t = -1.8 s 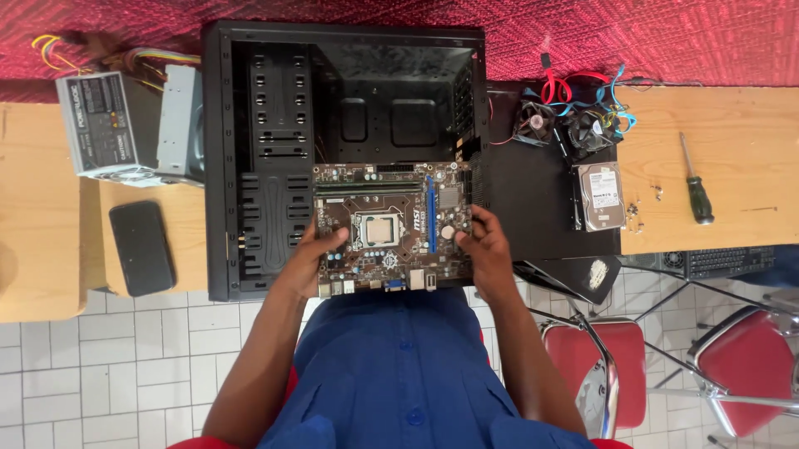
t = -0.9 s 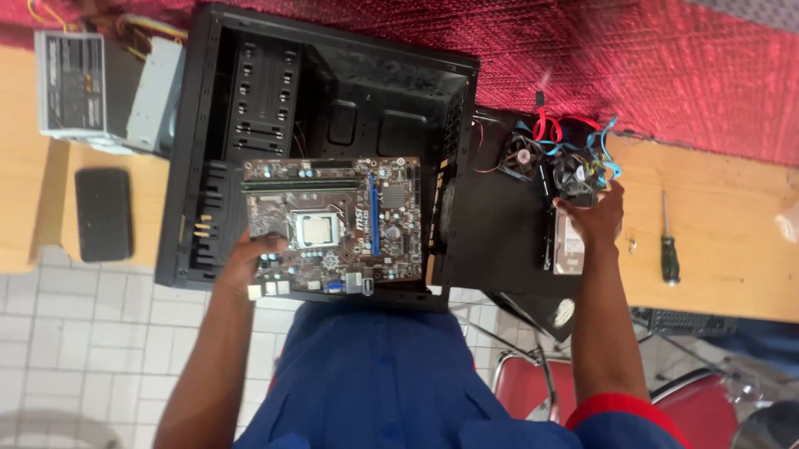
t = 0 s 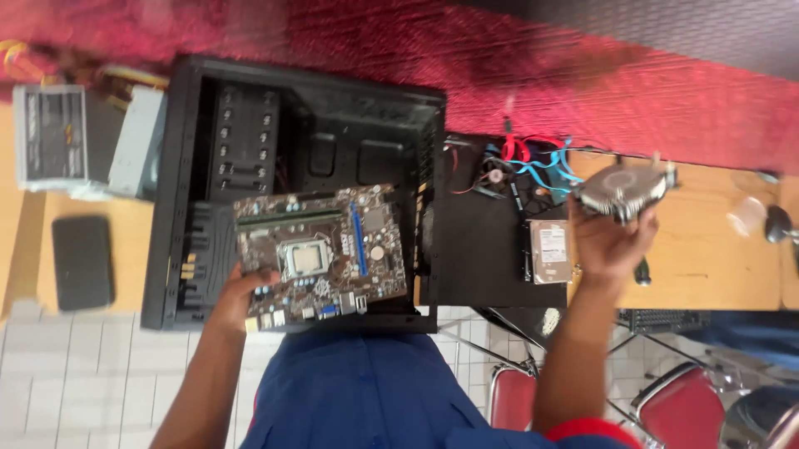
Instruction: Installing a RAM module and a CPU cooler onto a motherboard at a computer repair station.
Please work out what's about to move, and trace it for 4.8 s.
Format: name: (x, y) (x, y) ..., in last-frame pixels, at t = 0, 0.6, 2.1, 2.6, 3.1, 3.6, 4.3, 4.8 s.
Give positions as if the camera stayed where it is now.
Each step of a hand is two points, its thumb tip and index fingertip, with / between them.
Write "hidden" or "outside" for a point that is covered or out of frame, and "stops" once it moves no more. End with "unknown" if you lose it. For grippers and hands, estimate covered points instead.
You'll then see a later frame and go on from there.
CPU cooler with fan and round heatsink: (624, 190) (454, 240) (448, 238) (444, 240) (443, 238) (428, 241) (426, 250) (472, 251)
left hand: (278, 276)/(242, 262) (271, 281)/(269, 261) (278, 280)/(271, 260) (276, 280)/(272, 259) (273, 277)/(271, 256) (278, 281)/(273, 259) stops
right hand: (648, 213)/(638, 170) (474, 264)/(467, 219) (447, 261)/(470, 214) (436, 269)/(474, 209) (440, 269)/(473, 207) (412, 273)/(454, 203) (403, 291)/(448, 206) (448, 292)/(499, 212)

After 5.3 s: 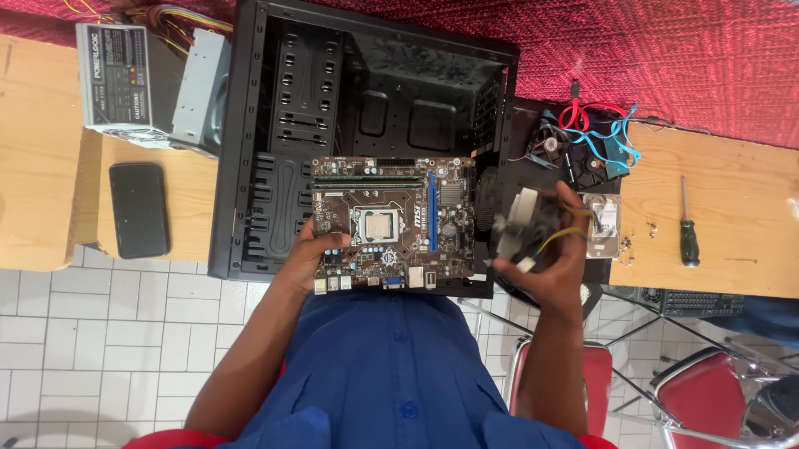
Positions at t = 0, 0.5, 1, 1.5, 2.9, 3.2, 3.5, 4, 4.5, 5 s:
brown MSI motherboard: (393, 224) (411, 227) (428, 234) (437, 240) (428, 255) (425, 261) (425, 265) (427, 263) (406, 263) (405, 260)
CPU cooler with fan and round heatsink: (529, 229) (548, 233) (555, 228) (493, 256) (451, 270) (448, 274) (446, 280) (437, 275) (407, 272) (418, 265)
left hand: (346, 243)/(344, 224) (375, 253)/(368, 235) (392, 257)/(388, 237) (397, 245)/(403, 225) (408, 271)/(419, 225) (421, 318)/(420, 225) (420, 336)/(417, 229) (411, 311)/(415, 233) (396, 295)/(400, 237) (389, 294)/(399, 223)
right hand: (496, 270)/(564, 191) (544, 286)/(580, 175) (584, 277)/(575, 171) (469, 314)/(530, 182) (452, 315)/(456, 215) (450, 330)/(454, 222) (448, 334)/(461, 237) (443, 339)/(469, 203) (400, 333)/(395, 290) (462, 296)/(452, 302)

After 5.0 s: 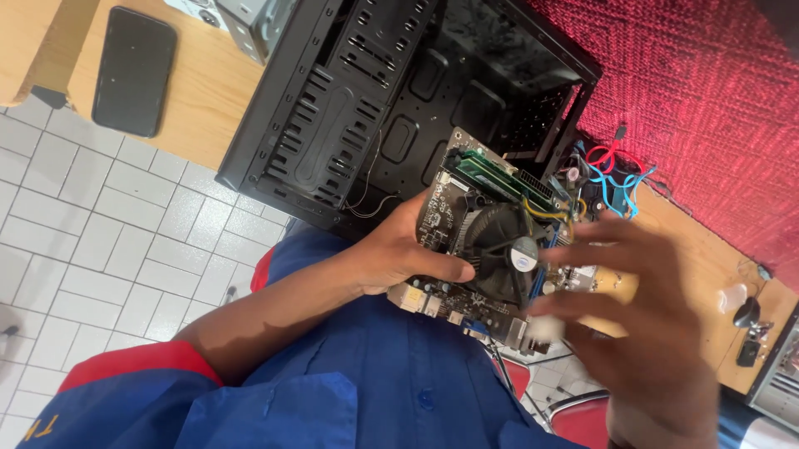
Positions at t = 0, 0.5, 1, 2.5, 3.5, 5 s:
brown MSI motherboard: (488, 242) (509, 251) (514, 240) (515, 201) (569, 164) (539, 229)
CPU cooler with fan and round heatsink: (502, 252) (495, 253) (497, 239) (562, 242) (608, 205) (563, 264)
left hand: (469, 272)/(483, 201) (450, 276)/(473, 205) (457, 264)/(469, 200) (528, 189)/(569, 137) (520, 144)/(548, 144) (486, 278)/(508, 208)
right hand: (555, 299)/(544, 302) (664, 241)/(676, 242) (546, 295)/(565, 282) (537, 286)/(560, 295) (549, 225)/(544, 216) (520, 266)/(534, 252)

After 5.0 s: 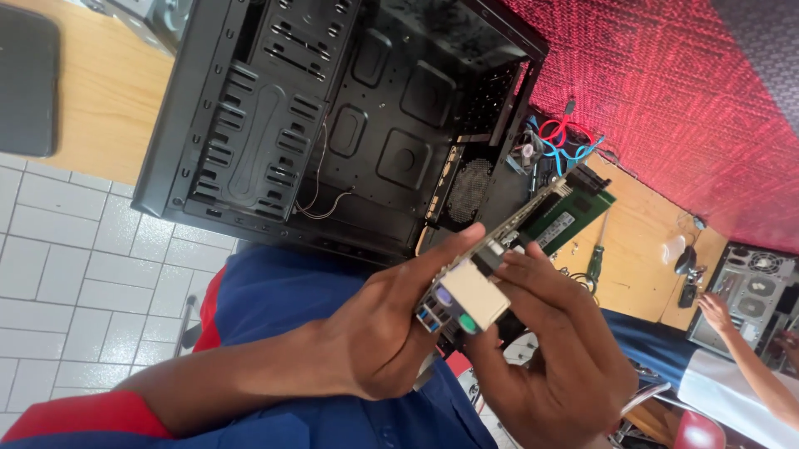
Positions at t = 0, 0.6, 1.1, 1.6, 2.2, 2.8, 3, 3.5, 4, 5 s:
brown MSI motherboard: (497, 256) (504, 276) (511, 285) (511, 305) (500, 292) (512, 286) (521, 292) (535, 294) (531, 284) (531, 287)
CPU cooler with fan and round heatsink: (524, 293) (525, 321) (507, 357) (507, 371) (506, 357) (512, 356) (526, 351) (525, 365) (517, 359) (533, 350)
left hand: (445, 313)/(464, 233) (444, 334)/(466, 258) (461, 338)/(483, 254) (462, 362)/(488, 284) (471, 334)/(486, 249) (460, 343)/(479, 266) (461, 339)/(487, 267) (483, 337)/(512, 271) (489, 321)/(518, 267) (475, 331)/(508, 263)
right hand: (480, 298)/(493, 281) (481, 313)/(486, 298) (508, 350)/(509, 329) (536, 357)/(527, 364) (515, 333)/(514, 346) (506, 343)/(513, 330) (497, 359)/(518, 323) (533, 350)/(536, 333) (552, 342)/(534, 336) (528, 346)/(533, 337)

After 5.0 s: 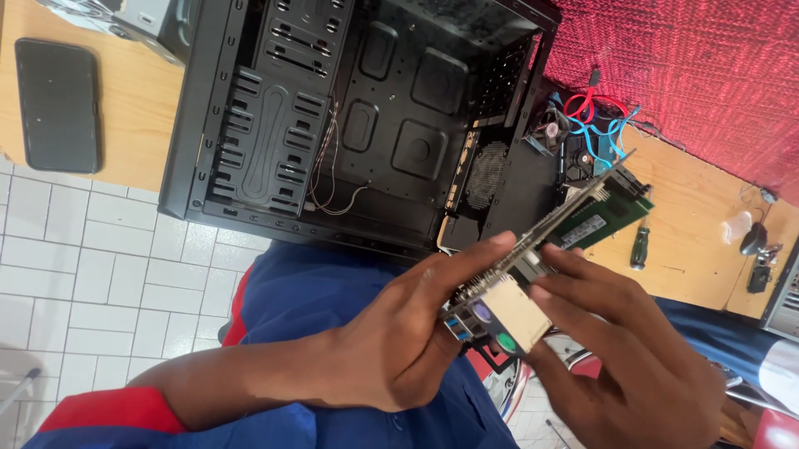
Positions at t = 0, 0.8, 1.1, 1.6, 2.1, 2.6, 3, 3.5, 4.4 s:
brown MSI motherboard: (524, 264) (518, 260) (520, 270) (520, 253) (540, 278) (525, 237) (537, 268) (522, 232) (510, 222)
CPU cooler with fan and round heatsink: (531, 331) (521, 327) (525, 334) (517, 325) (539, 350) (529, 306) (534, 337) (517, 301) (507, 279)
left hand: (466, 313)/(495, 241) (464, 307)/(481, 224) (463, 323)/(488, 247) (459, 313)/(480, 232) (471, 332)/(492, 240) (501, 325)/(484, 207) (491, 347)/(495, 245) (482, 313)/(467, 215) (493, 293)/(478, 199)
right hand: (525, 327)/(530, 318) (506, 332)/(529, 295) (528, 313)/(522, 303) (511, 319)/(520, 301) (548, 321)/(539, 319) (543, 292)/(529, 284) (589, 311)/(535, 323) (524, 285)/(528, 277) (499, 266)/(522, 244)

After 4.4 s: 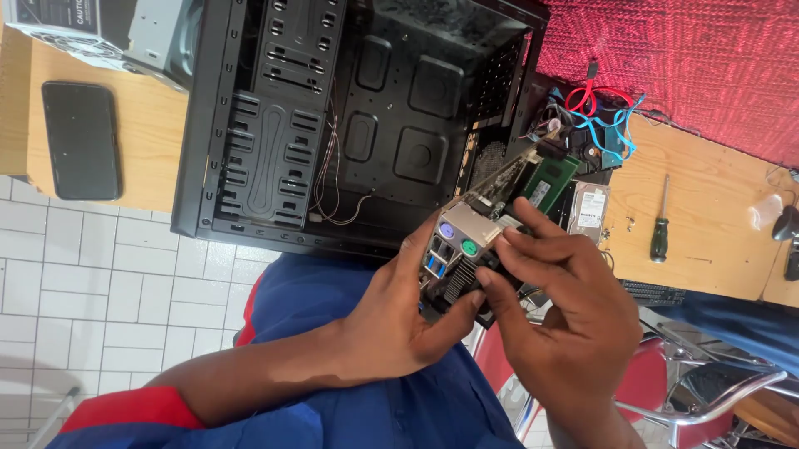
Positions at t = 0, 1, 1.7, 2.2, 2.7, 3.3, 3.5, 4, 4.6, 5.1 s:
brown MSI motherboard: (489, 224) (429, 242) (458, 214) (461, 273) (425, 273) (449, 276) (430, 285) (427, 258) (419, 198) (439, 220)
CPU cooler with fan and round heatsink: (489, 281) (477, 216) (523, 227) (524, 302) (514, 286) (521, 280) (518, 282) (485, 265) (443, 252) (441, 270)
left hand: (476, 295)/(458, 204) (437, 137)/(466, 151) (368, 249)/(373, 239) (398, 326)/(444, 267) (382, 334)/(435, 242) (404, 332)/(413, 231) (396, 346)/(432, 229) (404, 294)/(450, 225) (365, 136)/(431, 183) (413, 279)/(432, 223)
right hand: (482, 268)/(502, 246) (539, 217)/(522, 177) (581, 268)/(598, 226) (527, 363)/(523, 258) (521, 342)/(509, 233) (528, 337)/(526, 220) (525, 334)/(536, 225) (497, 340)/(475, 293) (421, 278)/(424, 261) (419, 264)/(430, 244)

